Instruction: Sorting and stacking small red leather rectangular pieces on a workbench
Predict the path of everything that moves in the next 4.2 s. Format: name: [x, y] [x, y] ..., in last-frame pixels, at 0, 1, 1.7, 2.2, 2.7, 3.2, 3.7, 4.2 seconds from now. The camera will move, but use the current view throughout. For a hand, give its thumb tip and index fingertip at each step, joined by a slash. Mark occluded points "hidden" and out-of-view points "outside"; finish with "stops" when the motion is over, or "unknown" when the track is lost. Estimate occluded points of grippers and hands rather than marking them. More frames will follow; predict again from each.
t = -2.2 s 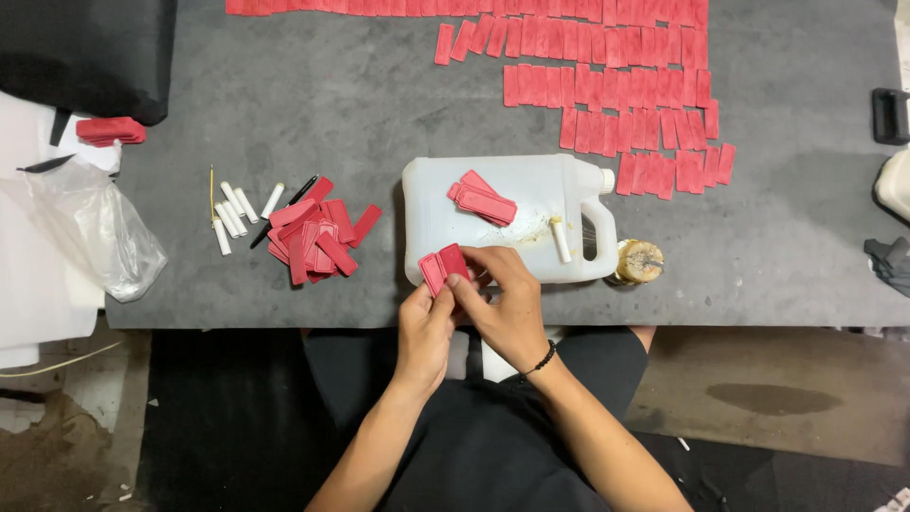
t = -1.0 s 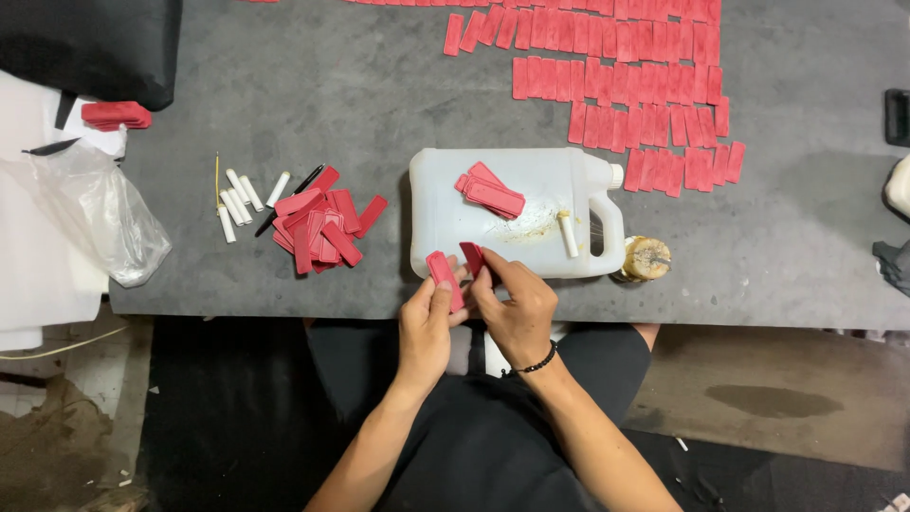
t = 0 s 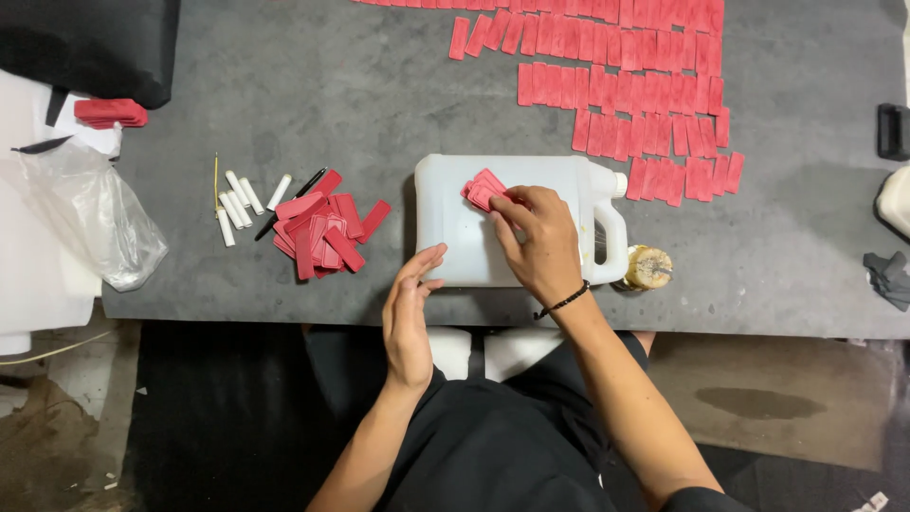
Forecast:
thick stack of red leather pieces: [486, 196] [480, 201] [465, 215] [453, 238] [387, 309] [388, 327] [390, 325] [369, 157]
left hand: [415, 280]/[433, 246] [394, 272]/[416, 254] [395, 288]/[408, 269] [416, 276]/[421, 251] [408, 293]/[418, 285] [393, 299]/[397, 304] [404, 314]/[412, 320] [368, 174]/[363, 164]
right hand: [496, 210]/[495, 202] [487, 224]/[480, 190] [471, 229]/[464, 196] [453, 250]/[460, 206] [379, 360]/[392, 244] [370, 367]/[355, 270] [365, 366]/[369, 267] [441, 288]/[487, 233]

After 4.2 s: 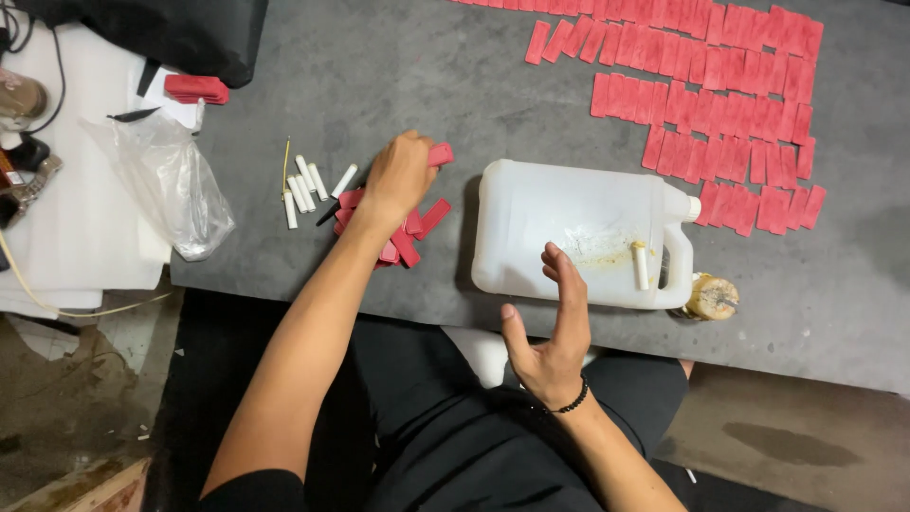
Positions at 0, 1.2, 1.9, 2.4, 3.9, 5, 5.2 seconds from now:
stack of red leather pieces: hidden [380, 233] [376, 226] [385, 224] [384, 267] [399, 312] [396, 308]
left hand: [427, 173]/[423, 163] [364, 249]/[341, 226] [371, 238]/[370, 225] [368, 237]/[365, 221] [410, 261]/[410, 250] [409, 292]/[413, 302] [402, 288]/[417, 280]
right hand: [505, 301]/[562, 253] [410, 251]/[412, 230] [373, 243]/[391, 222] [409, 247]/[418, 219] [411, 294]/[433, 268] [388, 351]/[378, 259] [390, 345]/[364, 260]

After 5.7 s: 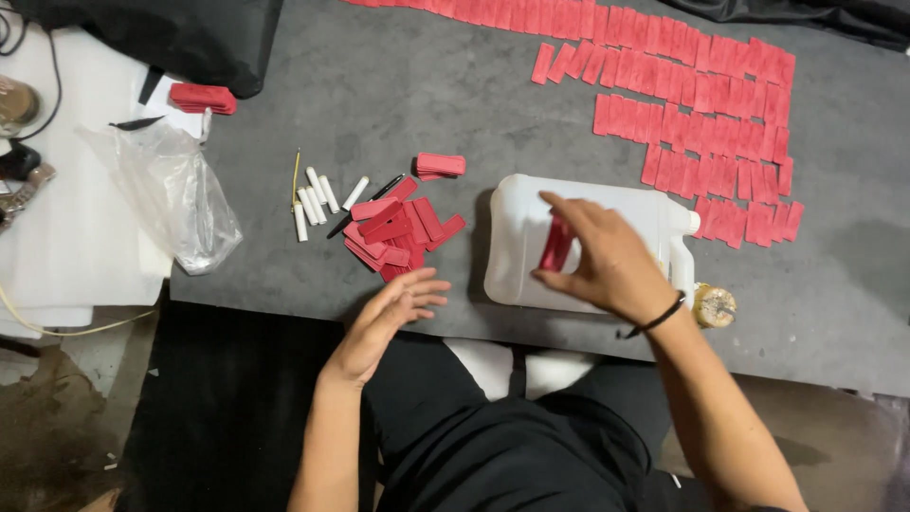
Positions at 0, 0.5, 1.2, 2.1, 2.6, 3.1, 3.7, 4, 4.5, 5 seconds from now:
stack of red leather pieces: [556, 243] [598, 231] [597, 222] stops
stack of red leather pieces: hidden hidden hidden [405, 251] [405, 249] [407, 246] [406, 279] [413, 283] [399, 285] [409, 286]
left hand: [412, 299]/[441, 276] [407, 295]/[422, 270] [360, 281]/[364, 273] [394, 258]/[397, 239] [392, 261]/[399, 239] [398, 255]/[398, 233] [396, 265]/[416, 247] [400, 271]/[419, 253] [389, 272]/[414, 258] [397, 274]/[419, 255]
right hand: [532, 286]/[532, 200] [583, 267]/[583, 206] [391, 246]/[422, 215] [409, 236]/[422, 217] [423, 229]/[428, 213] [435, 234]/[429, 214] [439, 272]/[442, 261] [442, 265]/[439, 272] [412, 301]/[405, 302] [435, 282]/[433, 291]

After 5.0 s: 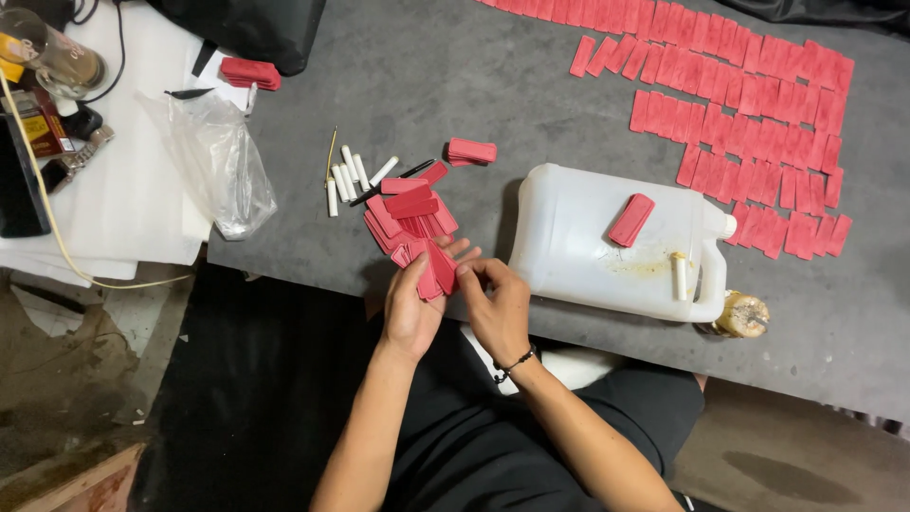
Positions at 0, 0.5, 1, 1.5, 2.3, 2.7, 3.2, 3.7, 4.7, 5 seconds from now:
stack of red leather pieces: [435, 269] [436, 268] [432, 261] [438, 260] [442, 268] [425, 259] [439, 266] [445, 298] [469, 190] [471, 183]
left hand: [425, 256]/[447, 240] [422, 257]/[439, 235] [412, 253]/[445, 233] [412, 254]/[441, 233] [419, 257]/[445, 234] [428, 257]/[449, 235] [449, 263]/[446, 238] [457, 296]/[470, 288] [392, 271]/[403, 252] [379, 267]/[386, 250]
right hand: [461, 266]/[459, 275] [471, 260]/[469, 257] [436, 289]/[444, 276] [446, 280]/[444, 277] [460, 269]/[463, 258] [442, 279]/[436, 255] [441, 277]/[445, 253] [429, 341]/[439, 245] [447, 198]/[485, 177] [452, 205]/[484, 187]

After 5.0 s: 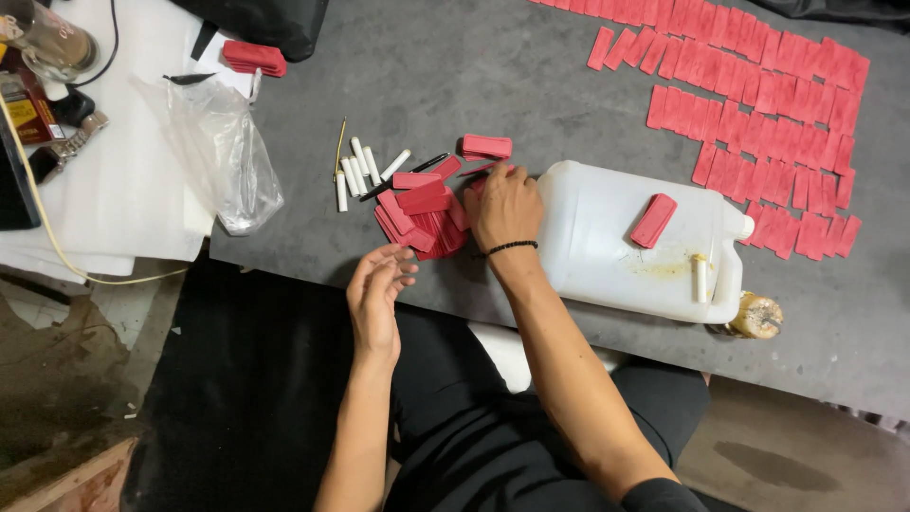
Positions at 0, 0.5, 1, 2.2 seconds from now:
stack of red leather pieces: [485, 178] [490, 170] [486, 160] [483, 125]
left hand: [394, 265]/[400, 248] [378, 269]/[384, 255] stops
right hand: [465, 201]/[499, 183] [461, 197]/[461, 184] [468, 176]/[468, 175] [425, 210]/[424, 201]

